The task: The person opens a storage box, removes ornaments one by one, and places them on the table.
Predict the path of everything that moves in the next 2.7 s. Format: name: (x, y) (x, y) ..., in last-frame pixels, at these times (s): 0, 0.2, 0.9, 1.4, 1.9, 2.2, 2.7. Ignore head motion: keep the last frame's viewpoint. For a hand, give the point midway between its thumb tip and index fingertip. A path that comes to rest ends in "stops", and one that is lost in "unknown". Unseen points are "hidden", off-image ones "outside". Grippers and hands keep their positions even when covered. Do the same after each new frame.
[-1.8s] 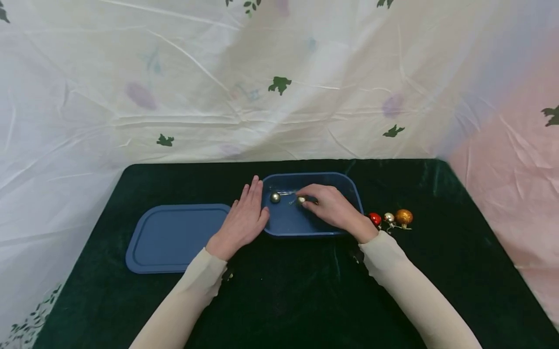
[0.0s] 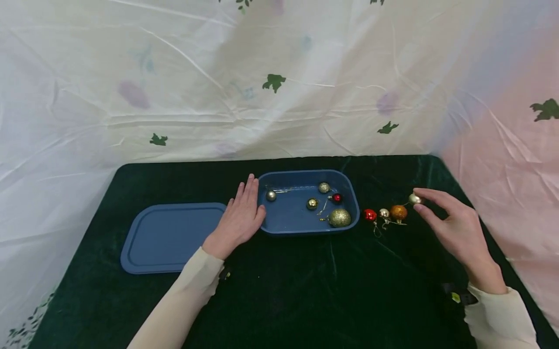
small matte gold ball ornament: (415, 200) (421, 203) (418, 211) (416, 213) (413, 214) (415, 214) hidden
right hand: (414, 200) (420, 203) (418, 211) (416, 212) (413, 213) (415, 211) (408, 200)

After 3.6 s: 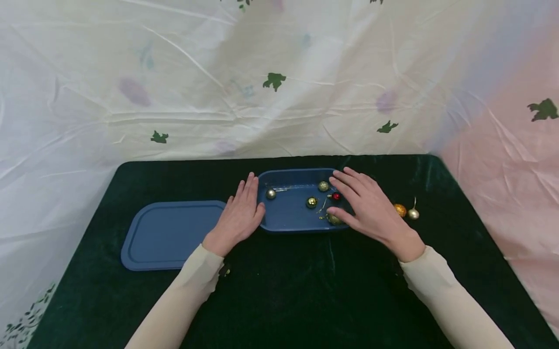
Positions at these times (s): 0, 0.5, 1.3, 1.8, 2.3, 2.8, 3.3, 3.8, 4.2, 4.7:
small shiny gold ball ornament: (312, 203) (312, 203) (311, 202) (311, 201) (323, 198) (344, 202) (364, 204) (375, 210) (378, 216) (374, 225)
right hand: (330, 197) (312, 200) (311, 204) (312, 203) (322, 200) (348, 205) (365, 207) (378, 214) (380, 221) (375, 227)

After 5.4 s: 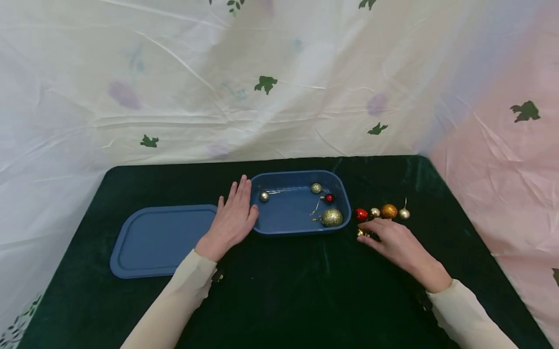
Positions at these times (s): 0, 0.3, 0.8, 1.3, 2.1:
left hand: (255, 192) (253, 192) (251, 205) (255, 211) unknown
right hand: (360, 234) (360, 233) (357, 214) (312, 205) (268, 194)

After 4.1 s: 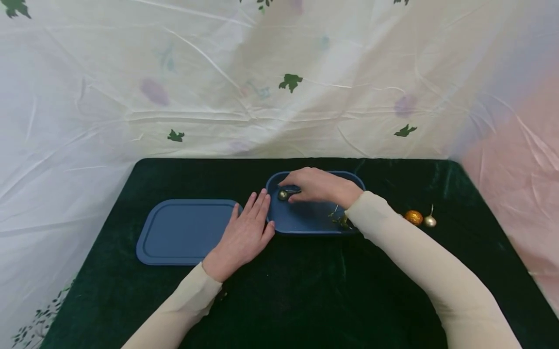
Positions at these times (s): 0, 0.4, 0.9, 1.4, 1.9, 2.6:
small matte gold ball ornament: (283, 195) (283, 195) (283, 195) (286, 197) (288, 189) (301, 181)
right hand: (285, 194) (284, 194) (283, 196) (284, 197) (287, 189) (301, 181)

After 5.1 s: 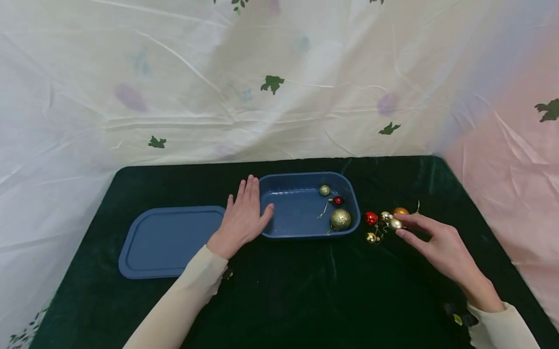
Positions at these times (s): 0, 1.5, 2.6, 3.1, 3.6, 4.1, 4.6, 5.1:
small matte gold ball ornament: (396, 224) (389, 239) hidden hidden hidden hidden hidden hidden
small glittery gold ball ornament: (325, 190) (325, 190) (325, 190) (325, 190) (322, 192) (314, 199) stops
right hand: (396, 225) (391, 238) (342, 195) (321, 191) (313, 190) (307, 197) (309, 197) (311, 199)

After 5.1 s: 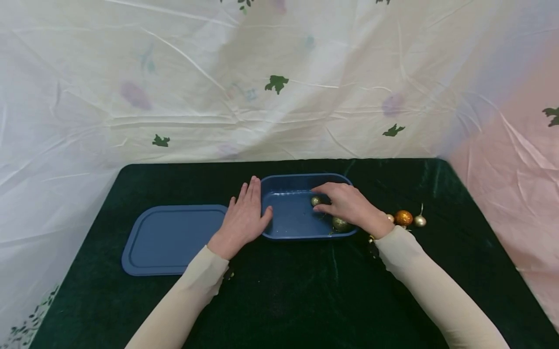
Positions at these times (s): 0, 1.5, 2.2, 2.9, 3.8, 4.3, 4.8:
small glittery gold ball ornament: (315, 201) (327, 192) (349, 193) (379, 198) (412, 215) (419, 222) (416, 229)
right hand: (313, 200) (328, 192) (353, 194) (383, 199) (415, 214) (422, 221) (419, 230)

